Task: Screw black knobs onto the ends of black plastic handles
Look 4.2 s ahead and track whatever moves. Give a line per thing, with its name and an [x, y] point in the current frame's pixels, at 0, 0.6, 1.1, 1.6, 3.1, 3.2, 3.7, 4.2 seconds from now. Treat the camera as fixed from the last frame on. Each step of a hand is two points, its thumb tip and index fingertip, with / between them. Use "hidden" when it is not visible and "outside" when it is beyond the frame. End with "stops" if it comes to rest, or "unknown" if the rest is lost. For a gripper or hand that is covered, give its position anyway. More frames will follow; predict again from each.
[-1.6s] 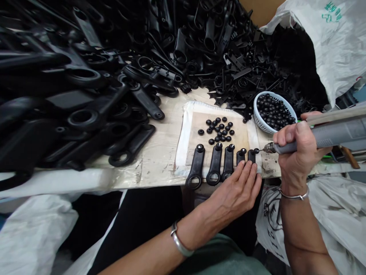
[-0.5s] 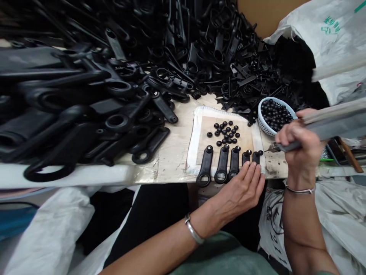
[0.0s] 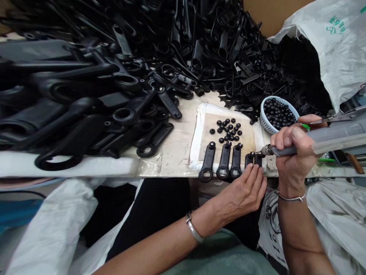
gray electric screwdriver: [326, 140] [318, 138] [309, 133] [318, 130] [335, 140] [342, 143] [359, 180] [356, 193]
left hand: [260, 190]/[266, 177] [260, 191]/[266, 176] [260, 190]/[266, 176] [259, 190]/[266, 177] [257, 194]/[262, 182] [257, 189]/[262, 183] [259, 172]/[262, 176] [256, 177]/[259, 182]
right hand: [289, 129]/[303, 123] [280, 128]/[295, 124] [271, 129]/[284, 127] [290, 123]/[303, 117] [298, 129]/[304, 133] [310, 129]/[314, 140] [333, 158]/[347, 158] [328, 169]/[327, 188]

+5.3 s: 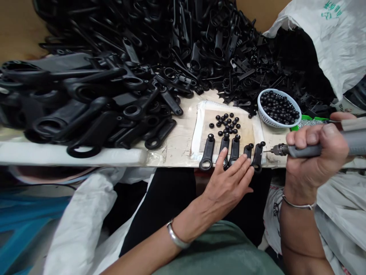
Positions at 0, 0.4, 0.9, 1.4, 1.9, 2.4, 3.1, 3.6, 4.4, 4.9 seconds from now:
gray electric screwdriver: [337, 144] [321, 132] [310, 127] [300, 117] [292, 115] [316, 123] [322, 145] [305, 121] [292, 109] [283, 103]
left hand: [254, 182]/[254, 171] [247, 174]/[252, 167] [247, 174]/[252, 168] [246, 174]/[252, 166] [247, 175]/[251, 165] [242, 172]/[250, 165] [229, 170]/[240, 159] [231, 181]/[239, 169] stops
right hand: [319, 124]/[336, 121] [294, 116]/[309, 112] [277, 119]/[286, 127] [264, 114]/[277, 111] [255, 115]/[265, 119] [299, 109]/[314, 100] [293, 133]/[309, 124] [269, 113]/[284, 105] [255, 108]/[265, 102] [243, 109]/[254, 110]

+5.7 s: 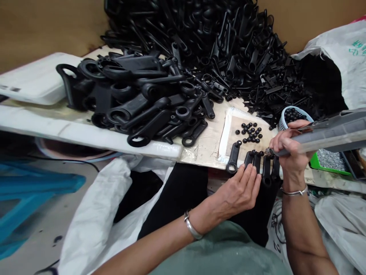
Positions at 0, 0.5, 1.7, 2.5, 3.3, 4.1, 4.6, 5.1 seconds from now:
gray electric screwdriver: [320, 137] [306, 128] [293, 114] hidden hidden hidden [270, 111] [273, 120]
bunch of black plastic handles: [257, 163] [257, 163] [256, 164] [259, 167] [249, 164] stops
left hand: [254, 185]/[260, 175] [254, 186]/[261, 175] [256, 188]/[260, 175] [246, 181]/[254, 169] [229, 181]/[240, 168] stops
right hand: [282, 139]/[293, 129] [285, 126]/[298, 119] [264, 132]/[275, 138] [297, 128]/[310, 121] [266, 117]/[276, 119] [254, 118]/[262, 130] [249, 119]/[259, 128] [242, 122]/[248, 122]

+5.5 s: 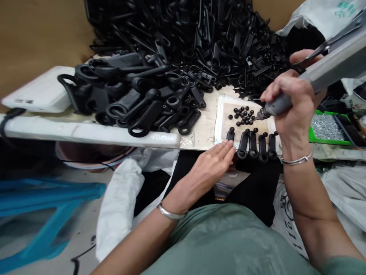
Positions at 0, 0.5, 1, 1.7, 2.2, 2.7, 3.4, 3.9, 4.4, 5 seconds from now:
gray electric screwdriver: [317, 78] outside outside outside outside outside outside hidden hidden hidden
bunch of black plastic handles: [252, 145] [252, 145] [258, 149] [255, 141] [246, 143] [233, 156] [225, 158] [166, 176] [135, 186] hidden
left hand: [228, 159]/[234, 149] [252, 139]/[256, 119] [273, 141]/[276, 131] [261, 124]/[251, 122] [249, 121]/[238, 123] [230, 137]/[226, 131] [218, 143]/[214, 137] unknown
right hand: [277, 71]/[291, 63] [341, 135]/[351, 134] [333, 143]/[343, 140] [318, 163]/[324, 160] [256, 155]/[253, 141] [237, 175]/[239, 156] [234, 172]/[233, 154] [229, 165]/[228, 149] [238, 162]/[238, 153] [205, 103]/[206, 99]

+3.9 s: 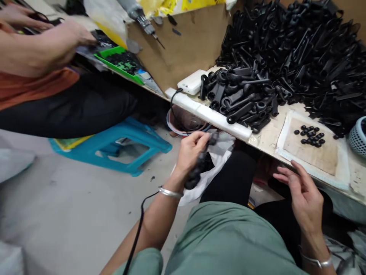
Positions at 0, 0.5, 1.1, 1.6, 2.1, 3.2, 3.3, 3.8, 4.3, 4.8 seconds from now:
bunch of black plastic handles: [229, 160] [200, 157] hidden hidden hidden hidden hidden hidden hidden hidden
black plastic handle: hidden hidden [277, 114] [309, 117] [325, 157] [318, 160] [318, 160] [318, 160] [315, 158] [316, 157]
black plastic handle: [240, 113] [240, 113] [241, 112] [243, 113] [300, 146] [305, 156] stops
black plastic handle: hidden hidden hidden [311, 106] [311, 106] [302, 121] [302, 119] [337, 139] [362, 170] [343, 173]
right hand: [290, 176]/[290, 161] [294, 178]/[292, 169] [277, 114]/[278, 111] [323, 119]/[318, 123] [337, 152]/[329, 153] [346, 154]/[337, 150] [353, 155]/[344, 152] [342, 152]/[339, 136] outside [349, 177]/[354, 179]

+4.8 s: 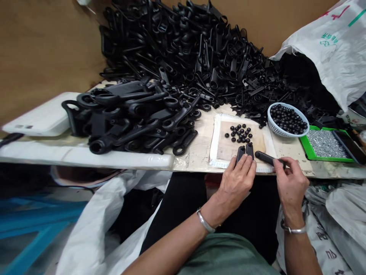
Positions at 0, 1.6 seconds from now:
black plastic handle: [269, 160] [263, 153]
black plastic handle: [186, 142] [201, 144]
left hand: [249, 171]/[254, 162] [177, 136]/[179, 129]
right hand: [275, 160]/[280, 158] [208, 133]/[209, 137]

